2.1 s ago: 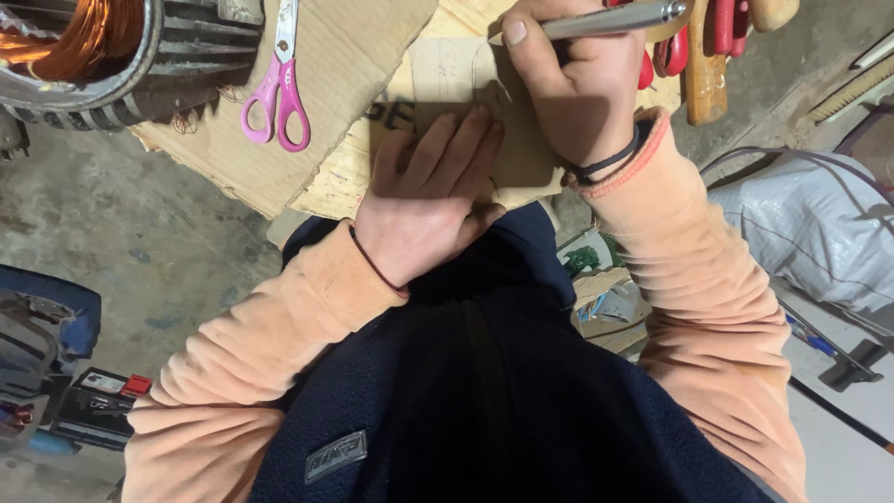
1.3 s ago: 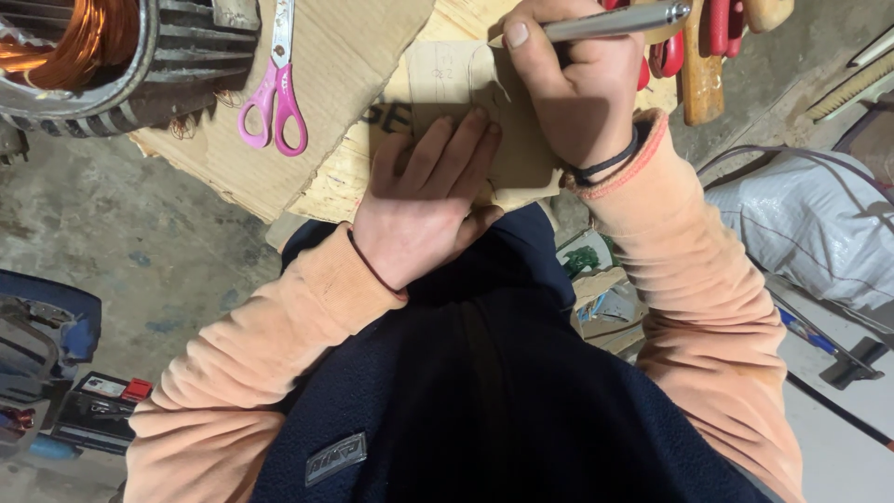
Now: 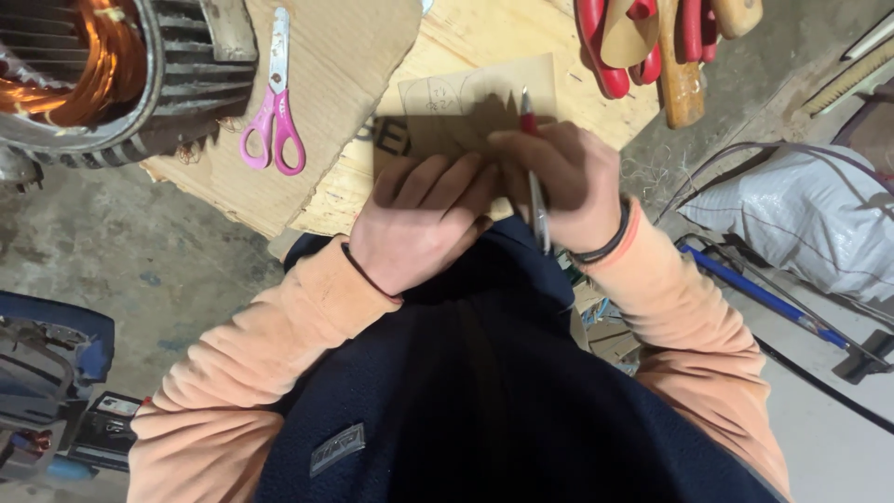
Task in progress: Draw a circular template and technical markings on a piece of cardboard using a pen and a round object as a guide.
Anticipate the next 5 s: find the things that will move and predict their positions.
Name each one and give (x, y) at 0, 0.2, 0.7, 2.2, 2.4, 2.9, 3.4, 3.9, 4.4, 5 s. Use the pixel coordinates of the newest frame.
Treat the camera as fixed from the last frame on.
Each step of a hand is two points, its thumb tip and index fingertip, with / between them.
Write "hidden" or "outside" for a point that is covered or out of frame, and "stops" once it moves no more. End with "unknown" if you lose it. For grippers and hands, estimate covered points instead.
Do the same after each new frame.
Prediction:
silver and red pen: (535, 170) (539, 156) (532, 126) (522, 115) (520, 113) (519, 115) (523, 110) (569, 119) (576, 51) (560, 51)
rectangular cardboard sheet with pen markings: (479, 137) (487, 130) (474, 121) (475, 113) stops
small curved cardboard template: (485, 112) (495, 105) (488, 100) (490, 84) (484, 81) (486, 81) hidden hidden hidden hidden
left hand: (477, 215)/(490, 173) (468, 207)/(468, 190) (434, 173)/(438, 158) (447, 146)/(452, 99) (461, 131)/(464, 92) (470, 127)/(474, 97) (471, 125)/(476, 100) (464, 134)/(475, 90) (452, 121)/(470, 79) (456, 109)/(472, 73)
right hand: (510, 158)/(501, 137) (509, 171)/(507, 125) (501, 115)/(502, 90) (502, 107)/(493, 74) (497, 112)/(490, 70) (488, 111)/(494, 68) (495, 107)/(496, 60) (536, 107)/(528, 49) (507, 44)/(519, 43) (494, 46)/(507, 38)

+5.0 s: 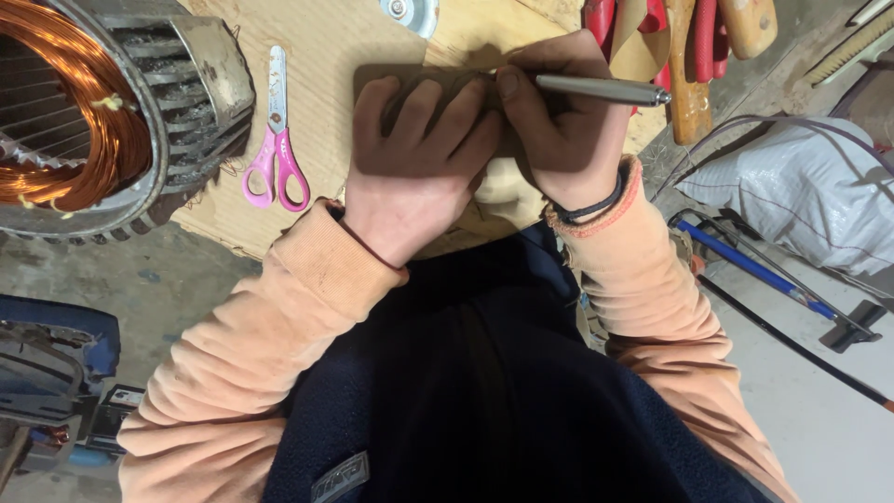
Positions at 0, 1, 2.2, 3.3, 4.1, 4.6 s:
silver and red pen: (577, 85) (593, 151) (571, 171) (573, 174) (578, 136) (568, 135)
left hand: (468, 145)/(485, 111) (463, 160)/(488, 117) (459, 157)/(483, 121) (458, 157)/(481, 124) (475, 162)/(477, 94) (474, 159)/(478, 86)
right hand: (507, 77)/(521, 70) (535, 127)/(544, 124) (501, 163)/(516, 156) (503, 163)/(519, 157) (508, 119)/(518, 115) (500, 117)/(507, 111)

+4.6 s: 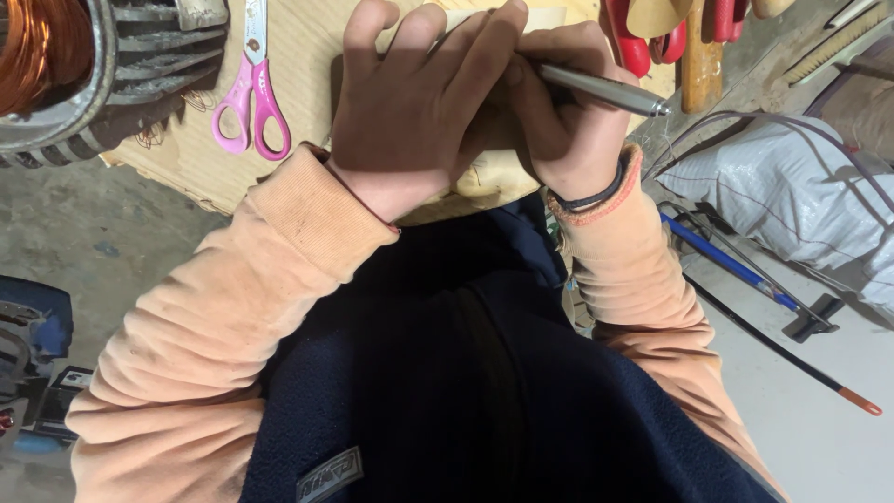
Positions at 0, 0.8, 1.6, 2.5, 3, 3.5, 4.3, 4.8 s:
silver and red pen: (587, 84) (595, 90) (591, 97) (584, 100) (608, 80) (584, 94) (589, 98) (642, 52)
left hand: (483, 105)/(498, 11) (483, 112)/(500, 48) (477, 112)/(489, 59) (473, 137)/(486, 64) (482, 142)/(490, 65) (483, 137)/(490, 63) (479, 137)/(492, 62) (475, 107)/(495, 58)
right hand: (513, 60)/(523, 52) (519, 71)/(534, 62) (514, 89)/(529, 88) (509, 99)/(524, 99) (532, 88)/(542, 84) (512, 94)/(525, 92) (514, 99)/(530, 99) (558, 66)/(561, 70)

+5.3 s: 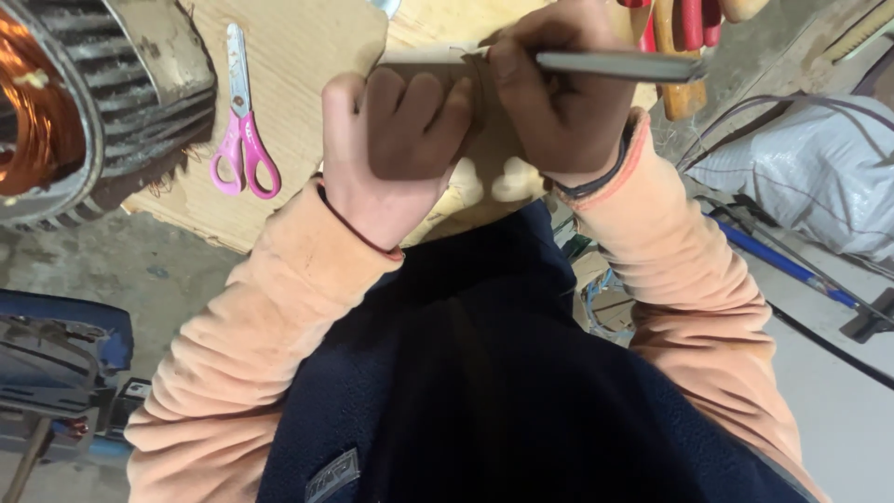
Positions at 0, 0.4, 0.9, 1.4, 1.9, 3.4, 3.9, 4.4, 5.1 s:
silver and red pen: (587, 63) (562, 71) (555, 51) (549, 52) (550, 50) (548, 54) (564, 70) (504, 143) (532, 134)
rectangular cardboard sheet with pen markings: (465, 119) (437, 116) (435, 116) (433, 111) (435, 106) (444, 113) (444, 113) (452, 127) (445, 119)
left hand: (444, 121)/(457, 89) (439, 136)/(456, 99) (449, 144)/(452, 109) (435, 141)/(447, 123) (436, 141)/(445, 118) (444, 148)/(452, 117) (436, 150)/(453, 108) (426, 180)/(443, 153) (412, 195)/(431, 170)
right hand: (507, 48)/(519, 42) (482, 60)/(494, 38) (471, 46)/(491, 47) (468, 49)/(487, 47) (470, 50)/(490, 55) (470, 48)/(482, 35) (492, 56)/(501, 39) (470, 153)/(472, 106) (523, 142)/(504, 122)

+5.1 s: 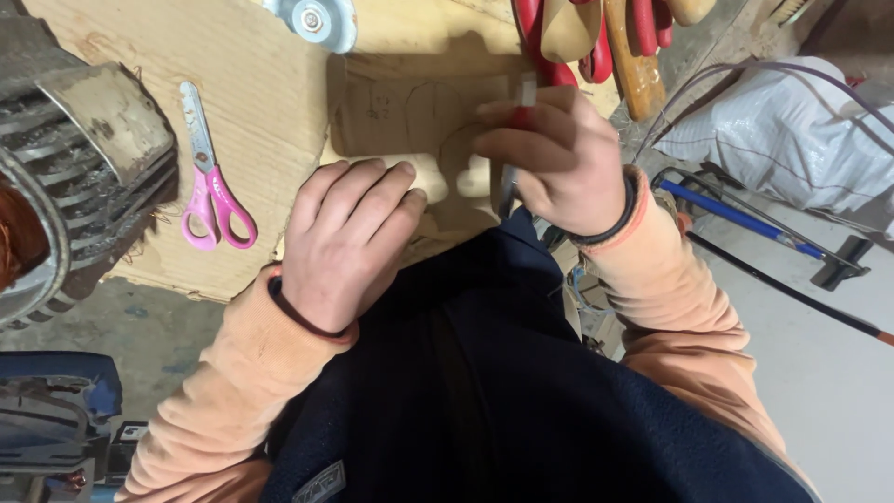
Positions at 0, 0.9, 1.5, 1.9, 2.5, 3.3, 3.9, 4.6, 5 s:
silver and red pen: (515, 147) (479, 153) (486, 143) (506, 155) (491, 153) (482, 152) (483, 151) (555, 151) (537, 156)
rectangular cardboard sheet with pen markings: (426, 140) (395, 167) (399, 171) (406, 173) (404, 170) (411, 167) stops
small curved cardboard template: (468, 140) (448, 138) (449, 120) (447, 126) (445, 132) (439, 127) (439, 126) hidden hidden
left hand: (401, 220)/(418, 194) (376, 191)/(376, 169) (385, 181)/(392, 138) (422, 183)/(433, 145) (431, 200)/(430, 138) (422, 194)/(432, 146) (427, 188)/(429, 154) (416, 192)/(441, 146) (417, 194)/(442, 145)
right hand: (507, 155)/(486, 139) (445, 158)/(446, 132) (463, 141)/(470, 119) (471, 137)/(475, 131) (476, 156)/(460, 134) (459, 153)/(453, 130) (458, 152)/(451, 134) (517, 147)/(525, 110) (493, 146)/(505, 114)

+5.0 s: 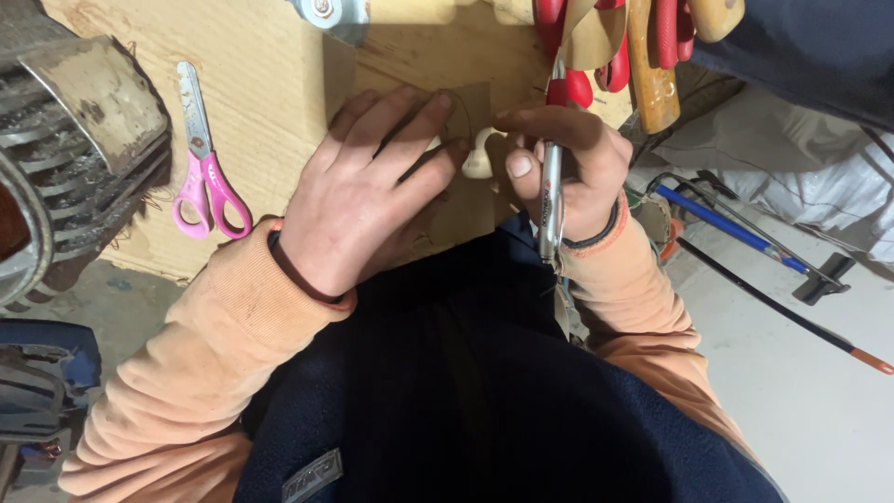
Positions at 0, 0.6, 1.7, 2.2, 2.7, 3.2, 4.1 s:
silver and red pen: (553, 165) (537, 155) (512, 149) (502, 152) (534, 173) (501, 171) (501, 172)
left hand: (425, 194)/(456, 146) (427, 185)/(463, 125) (435, 209)/(447, 186) (437, 213)/(449, 190) (434, 204)/(448, 184) (413, 219)/(437, 184) (437, 158)/(446, 108)
right hand: (510, 151)/(524, 118) (498, 144)/(512, 120) (471, 144)/(488, 119) (484, 147)/(473, 126) (506, 150)/(511, 148) (467, 166)/(468, 147) (480, 172)/(476, 145)

